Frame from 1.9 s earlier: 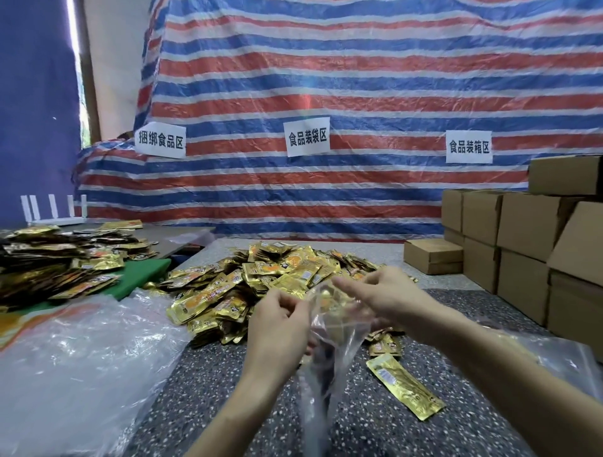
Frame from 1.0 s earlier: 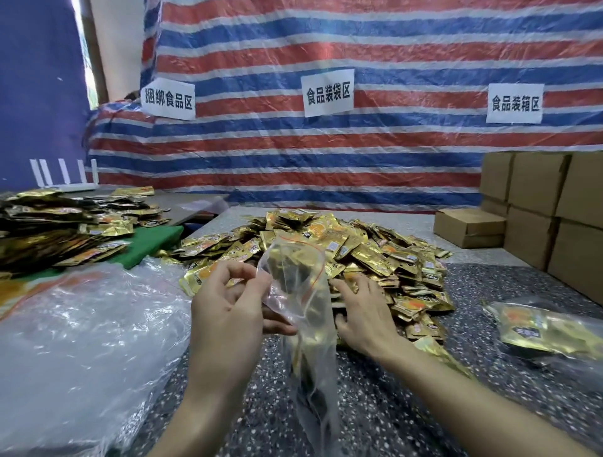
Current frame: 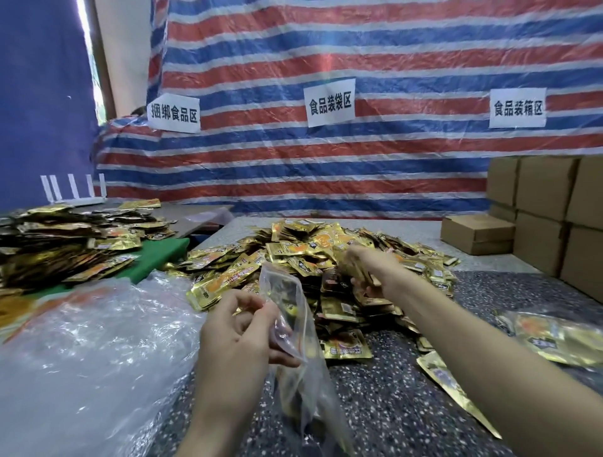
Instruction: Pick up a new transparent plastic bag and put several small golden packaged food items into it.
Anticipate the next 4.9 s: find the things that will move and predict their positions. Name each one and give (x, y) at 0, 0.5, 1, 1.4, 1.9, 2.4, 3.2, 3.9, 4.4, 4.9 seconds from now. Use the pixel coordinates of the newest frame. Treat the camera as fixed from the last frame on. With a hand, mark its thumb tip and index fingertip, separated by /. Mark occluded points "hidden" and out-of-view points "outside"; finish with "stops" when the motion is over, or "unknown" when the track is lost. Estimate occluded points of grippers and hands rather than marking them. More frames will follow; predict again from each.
clear zip bag: (303, 363) (335, 362) (381, 375) (418, 388) (372, 413) (377, 407) (382, 377) (407, 401) (391, 374) (416, 386)
bundle of golden snack packets: (356, 264) (393, 240) (465, 269) (423, 312) (387, 349) (372, 429) (381, 404) (411, 412) (384, 401) (411, 427)
left hand: (272, 304)/(272, 312) (307, 286)/(305, 294) (352, 273)/(353, 283) (392, 264)/(391, 281) (368, 273)/(369, 286) (352, 264)/(358, 284) (318, 276)/(329, 277) (397, 365)/(395, 354) (332, 308)/(339, 294) (340, 287)/(349, 293)
right hand: (344, 252)/(352, 268) (409, 224)/(379, 244) (476, 212)/(466, 252) (412, 258)/(433, 289) (379, 277)/(393, 305) (385, 325)/(391, 338) (426, 331)/(408, 276) (438, 310)/(429, 303) (474, 334)/(461, 303) (486, 301)/(476, 273)

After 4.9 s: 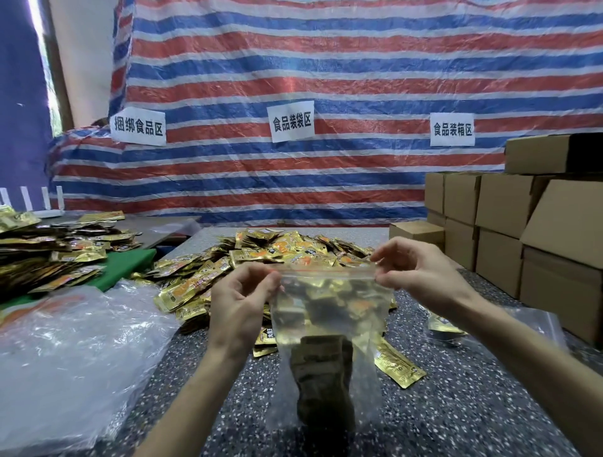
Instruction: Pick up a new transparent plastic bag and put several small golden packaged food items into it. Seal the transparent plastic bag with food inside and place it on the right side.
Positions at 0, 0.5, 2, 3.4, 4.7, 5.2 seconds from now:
clear zip bag: (328, 344) (329, 356) (329, 359) (349, 346) (403, 280) (445, 294)
bundle of golden snack packets: (322, 372) (326, 379) (325, 380) (342, 378) (417, 302) (424, 301)
left hand: (276, 277)/(281, 281) (291, 277)/(296, 280) (295, 281)/(300, 282) (295, 269)/(303, 270) (311, 281)/(315, 277) (276, 325)/(283, 326)
right hand: (378, 283)/(370, 263) (292, 279)/(297, 281) (306, 282)/(309, 285) (413, 297)/(408, 298) (429, 256)/(424, 262) (461, 309)/(460, 306)

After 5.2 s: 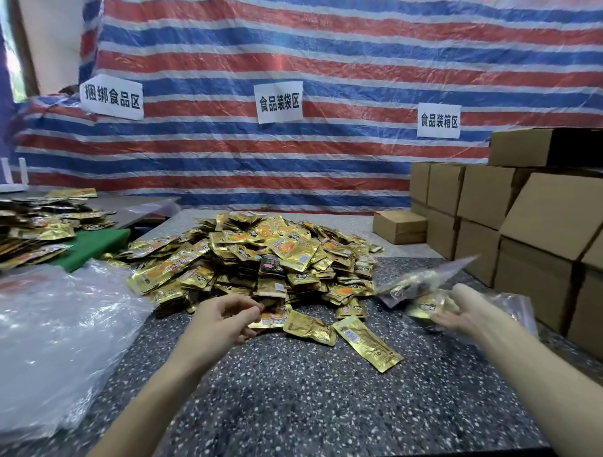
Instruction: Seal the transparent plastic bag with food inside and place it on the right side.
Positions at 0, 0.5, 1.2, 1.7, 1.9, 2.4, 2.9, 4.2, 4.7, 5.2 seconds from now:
clear zip bag: hidden (64, 324) (234, 223) (321, 327) (307, 335) (304, 372) (309, 347) (292, 342) (283, 348) (288, 346)
left hand: (255, 309)/(262, 310) (117, 341)/(101, 342) (264, 289)/(278, 287) (325, 351)/(317, 344) (292, 322)/(294, 333) (313, 347)/(301, 341) (282, 330)/(271, 333) (252, 314)/(253, 327) (254, 309)/(256, 320) (261, 299)/(263, 309)
right hand: (438, 296)/(437, 293) (328, 300)/(322, 301) (323, 284)/(313, 284) (324, 331)/(321, 322) (299, 367)/(300, 335) (308, 354)/(311, 359) (341, 321)/(331, 344) (319, 266)/(319, 269) (314, 279)/(298, 285) (305, 294)/(310, 263)

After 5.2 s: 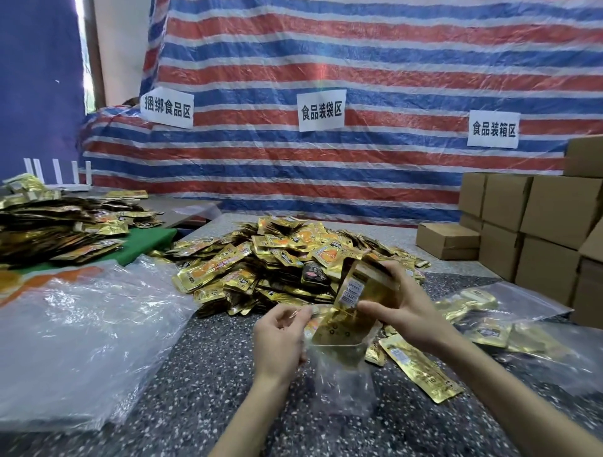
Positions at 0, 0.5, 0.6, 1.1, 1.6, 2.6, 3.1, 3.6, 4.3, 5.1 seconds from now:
clear zip bag: (339, 363) (342, 324) (338, 335) (354, 335) (366, 326) (372, 321) (355, 330) (361, 338) (360, 303) (362, 314)
bundle of golden snack packets: (356, 306) (357, 291) (361, 319) (368, 331) (363, 352) (373, 354) (359, 360) (375, 355) (362, 323) (354, 342)
bundle of golden snack packets: (299, 335) (299, 335) (299, 335) (299, 335) (299, 335) (294, 311) (361, 244) (347, 286) (378, 258) (377, 331)
left hand: (310, 307)/(311, 318) (321, 299)/(320, 296) (315, 299)/(319, 296) (314, 279)/(324, 283) (329, 276)/(336, 259) (278, 295)/(277, 315) (351, 255)/(348, 250) (308, 299)/(315, 288) (321, 226)/(342, 233) (328, 251)/(333, 257)
right hand: (360, 306)/(365, 272) (376, 292)/(362, 263) (373, 318)/(354, 294) (373, 325)/(353, 294) (414, 286)/(406, 284) (386, 289)/(382, 274) (351, 280)/(346, 265) (365, 314)/(359, 280) (381, 287)/(387, 244) (402, 281)/(402, 275)

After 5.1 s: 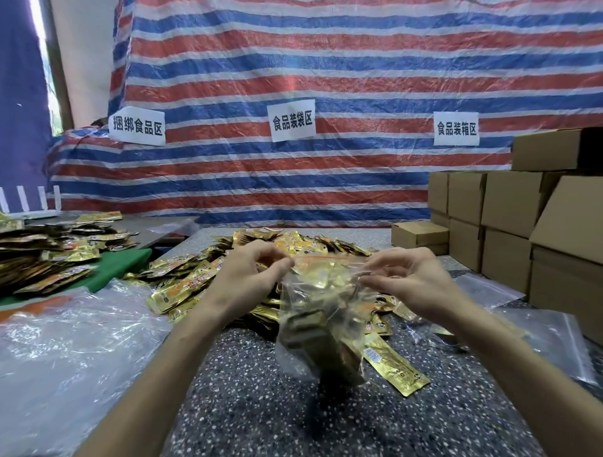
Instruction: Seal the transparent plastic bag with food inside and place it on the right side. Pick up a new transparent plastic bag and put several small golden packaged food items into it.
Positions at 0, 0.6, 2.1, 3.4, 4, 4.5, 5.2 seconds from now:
clear zip bag: (325, 318) (321, 314) (337, 335) (323, 322) (345, 331) (449, 254) (464, 304)
bundle of golden snack packets: (318, 347) (310, 352) (320, 355) (307, 360) (331, 371) (419, 281) (434, 325)
bundle of golden snack packets: (330, 335) (324, 339) (339, 342) (317, 350) (342, 362) (423, 271) (424, 287)
left hand: (289, 261)/(295, 266) (274, 251)/(260, 233) (301, 270)/(297, 265) (272, 258)/(277, 268) (294, 266)/(295, 275) (284, 305)/(285, 305) (260, 323)/(262, 324)
right hand: (360, 284)/(359, 278) (380, 259)/(387, 227) (304, 268)/(304, 271) (378, 278)/(378, 283) (381, 321)/(370, 307) (476, 260)/(468, 257) (411, 286)/(419, 261)

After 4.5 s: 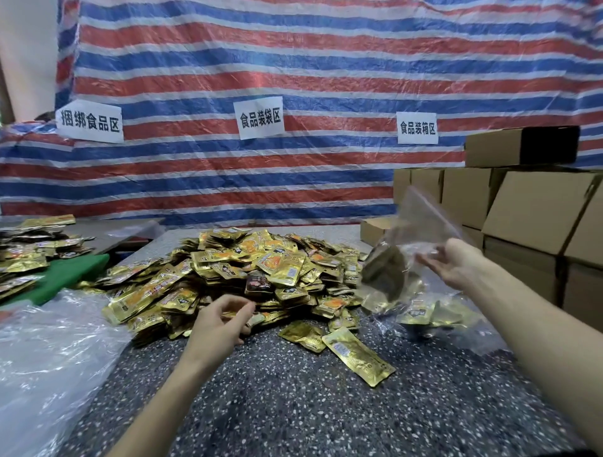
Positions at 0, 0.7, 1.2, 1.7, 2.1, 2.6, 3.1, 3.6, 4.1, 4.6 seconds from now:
clear zip bag: (410, 247) (423, 292) stops
bundle of golden snack packets: (384, 273) (399, 315) stops
bundle of golden snack packets: (388, 264) (389, 279) (390, 290) stops
clear zip bag: hidden hidden (45, 350) (81, 340) (67, 361) (177, 282) (271, 324) (266, 351) (246, 337) (247, 340)
left hand: (251, 305)/(253, 305) (227, 325)/(229, 326) (100, 375)/(91, 375) (102, 355)/(91, 364) (73, 382)/(62, 391) (220, 284)/(219, 285) (312, 357)/(313, 335) (281, 332)/(280, 344) (254, 321)/(257, 339) (250, 323)/(255, 340)
right hand: (434, 251)/(427, 249) (376, 279)/(382, 254) (299, 343)/(294, 328) (311, 334)/(308, 330) (308, 339)/(305, 335) (313, 316)/(311, 331) (313, 328)/(310, 341) (314, 332)/(323, 349) (309, 299)/(309, 304) (283, 268)/(298, 280)

